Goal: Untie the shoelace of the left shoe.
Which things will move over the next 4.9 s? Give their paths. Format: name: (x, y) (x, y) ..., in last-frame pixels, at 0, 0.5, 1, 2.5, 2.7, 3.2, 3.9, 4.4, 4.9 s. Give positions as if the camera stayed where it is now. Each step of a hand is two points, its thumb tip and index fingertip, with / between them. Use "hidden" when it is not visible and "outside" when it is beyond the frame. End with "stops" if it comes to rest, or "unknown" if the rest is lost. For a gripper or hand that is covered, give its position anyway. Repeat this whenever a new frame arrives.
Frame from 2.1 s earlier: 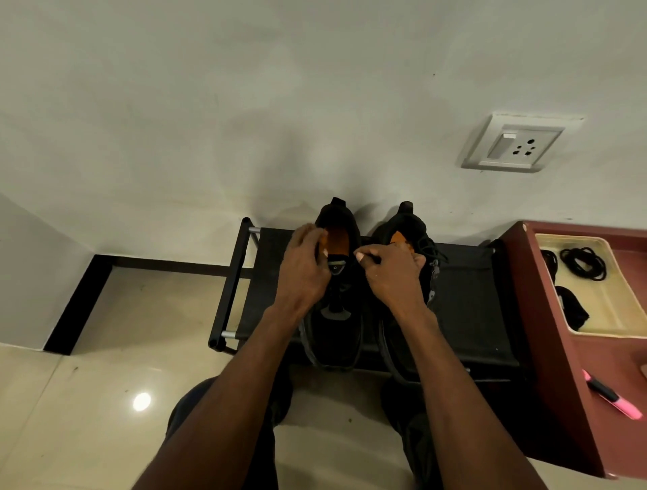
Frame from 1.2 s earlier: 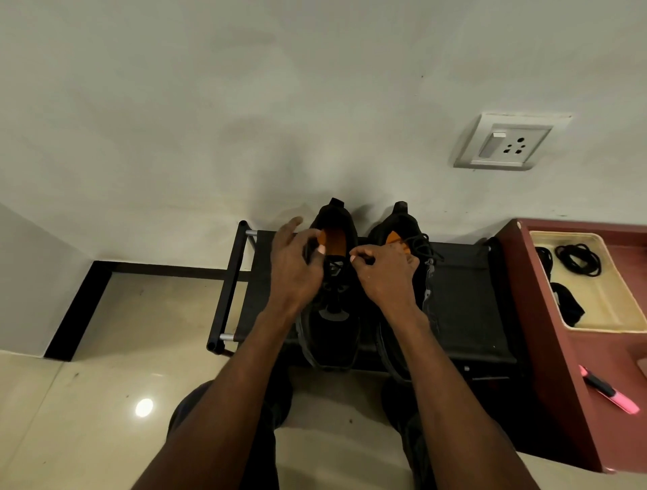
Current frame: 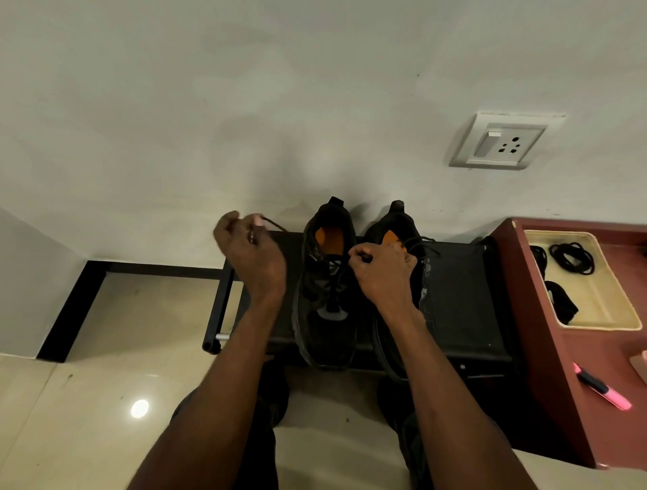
black shoelace: (299, 249) (335, 272) (304, 270) (316, 271) (336, 269) (299, 278) (304, 255) (334, 274) (279, 268)
left hand: (257, 221)/(262, 218) (335, 268)/(338, 263) (260, 232)/(231, 215) (310, 267)/(309, 260) (334, 265)/(344, 250) (277, 252)/(276, 248) (276, 220)/(281, 228) (335, 279)/(335, 275) (237, 218)/(225, 214)

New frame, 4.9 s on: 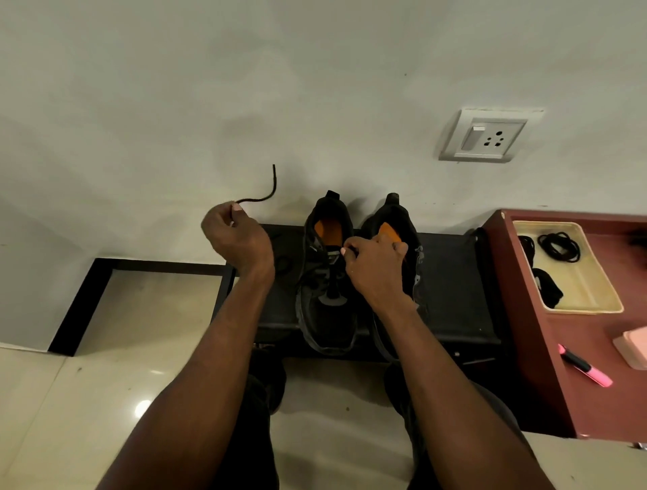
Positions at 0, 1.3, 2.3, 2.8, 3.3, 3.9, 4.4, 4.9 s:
black shoelace: (279, 257) (316, 277) (326, 277) (338, 272) (329, 272) (328, 270) (333, 266) (366, 263)
left hand: (239, 210)/(229, 207) (311, 284)/(304, 286) (312, 247)/(305, 261) stops
right hand: (347, 244)/(346, 241) (333, 249)/(346, 258) (340, 257)/(342, 236) (354, 263)/(350, 267) (349, 260)/(347, 256) (340, 269)/(337, 266) (348, 273)/(341, 248) (424, 242)/(428, 232)

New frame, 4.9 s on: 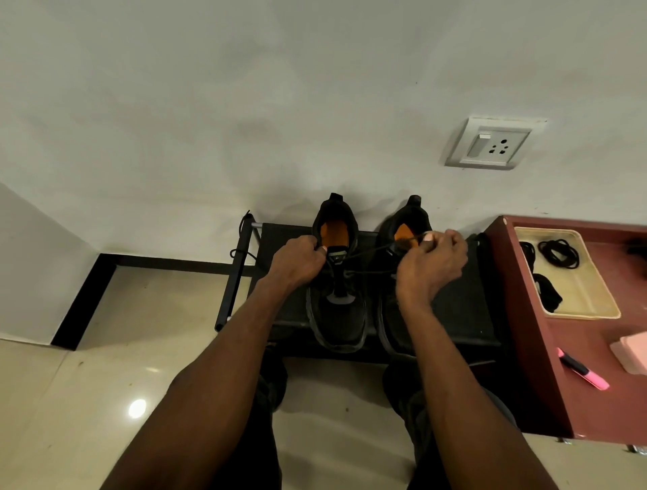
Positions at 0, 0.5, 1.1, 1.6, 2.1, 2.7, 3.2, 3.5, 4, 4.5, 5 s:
black shoelace: (372, 263) (353, 265) (337, 278) (338, 270) (357, 270) (351, 268) (331, 274) (369, 263) (338, 273) (361, 270) (341, 280)
left hand: (324, 245)/(316, 259) (323, 246)/(316, 258) (330, 253)/(317, 266) (323, 249)/(317, 261) (322, 251)/(315, 261) (321, 251)/(316, 261) (323, 250)/(318, 260) (322, 250)/(316, 260) (322, 251)/(316, 261) (340, 255)/(321, 258) (315, 259)/(309, 258)
right hand: (429, 244)/(433, 234) (375, 250)/(367, 246) (349, 252)/(364, 234) (348, 259)/(345, 246) (386, 262)/(389, 248) (369, 258)/(365, 251) (339, 284)/(332, 265) (413, 238)/(410, 233) (347, 274)/(341, 263) (387, 239)/(393, 225) (367, 256)/(357, 244)

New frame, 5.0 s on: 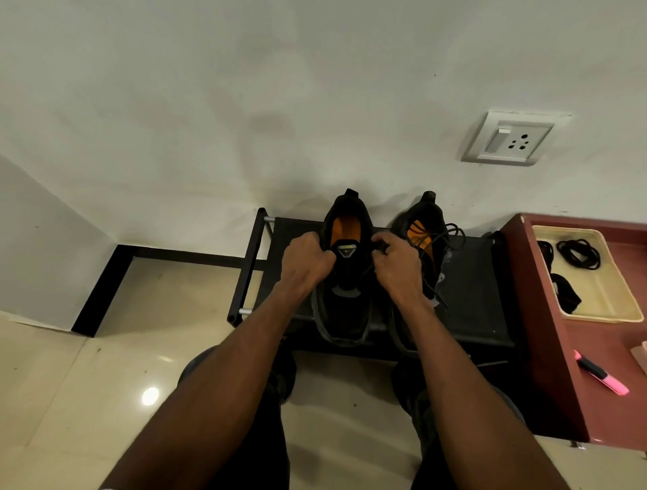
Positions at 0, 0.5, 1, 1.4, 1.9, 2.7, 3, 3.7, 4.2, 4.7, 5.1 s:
black shoelace: (352, 275) (360, 271) (349, 265) (337, 255) (355, 263) (343, 271) (343, 271) (358, 274) (338, 268) (362, 270) (320, 256)
left hand: (326, 254)/(321, 253) (360, 268)/(360, 265) (344, 245)/(346, 229) (319, 215)/(324, 214) (356, 256)/(363, 242) (339, 232)/(319, 232) (330, 253)/(325, 256) (362, 274)/(360, 276) (321, 253)/(326, 251) (362, 267)/(361, 262) (280, 223)/(279, 222)
right hand: (379, 251)/(369, 240) (378, 251)/(370, 254) (380, 251)/(369, 252) (380, 249)/(372, 252) (378, 249)/(373, 251) (366, 249)/(370, 245) (378, 257)/(376, 246) (375, 255)/(375, 244) (382, 254)/(380, 243) stops

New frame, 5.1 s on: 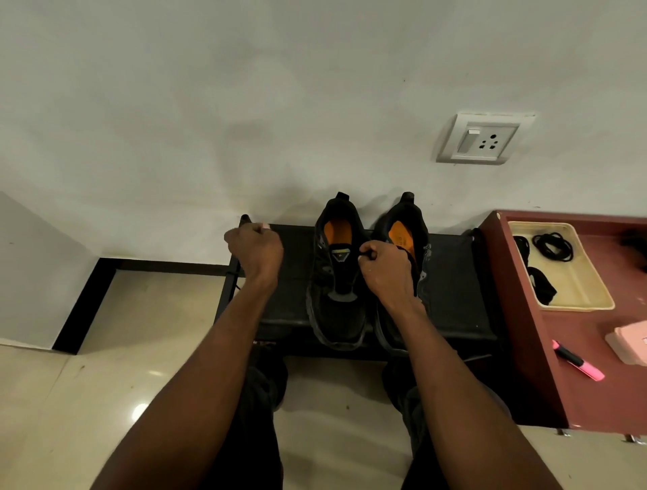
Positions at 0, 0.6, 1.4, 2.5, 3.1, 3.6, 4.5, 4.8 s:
black shoelace: (303, 261) (343, 270) (344, 274) (334, 278) (331, 278) (348, 278) (334, 284) (356, 276)
left hand: (261, 229)/(261, 229) (345, 261)/(343, 264) (346, 272)/(351, 258) (313, 255)/(305, 265) (325, 249)/(320, 257) stops
right hand: (365, 255)/(362, 247) (367, 254)/(362, 247) (366, 255)/(362, 247) (362, 265)/(361, 244) (333, 282)/(331, 272) (370, 274)/(375, 256) (345, 281)/(341, 261) (380, 257)/(373, 249)

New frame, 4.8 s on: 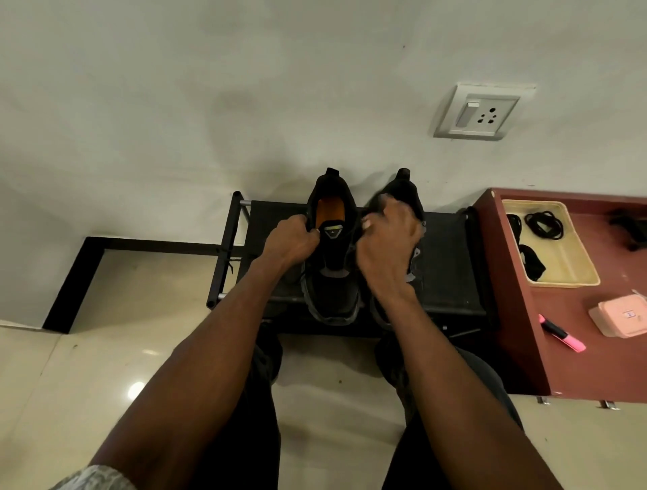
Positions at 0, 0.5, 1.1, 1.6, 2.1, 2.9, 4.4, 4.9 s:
black shoelace: (351, 253) (331, 260) (382, 254) (345, 259) (330, 262) (343, 258) (374, 247) (329, 262)
left hand: (317, 229)/(312, 234) (318, 229)/(314, 234) (317, 228)/(312, 233) (314, 244)/(312, 235) (323, 235)/(311, 231) (321, 243)/(316, 232) stops
right hand: (375, 234)/(369, 226) (337, 257)/(332, 247) (443, 224)/(478, 205) (360, 245)/(381, 208) (331, 266)/(327, 261) (353, 260)/(359, 248) (430, 211)/(429, 204) (328, 266)/(325, 254)

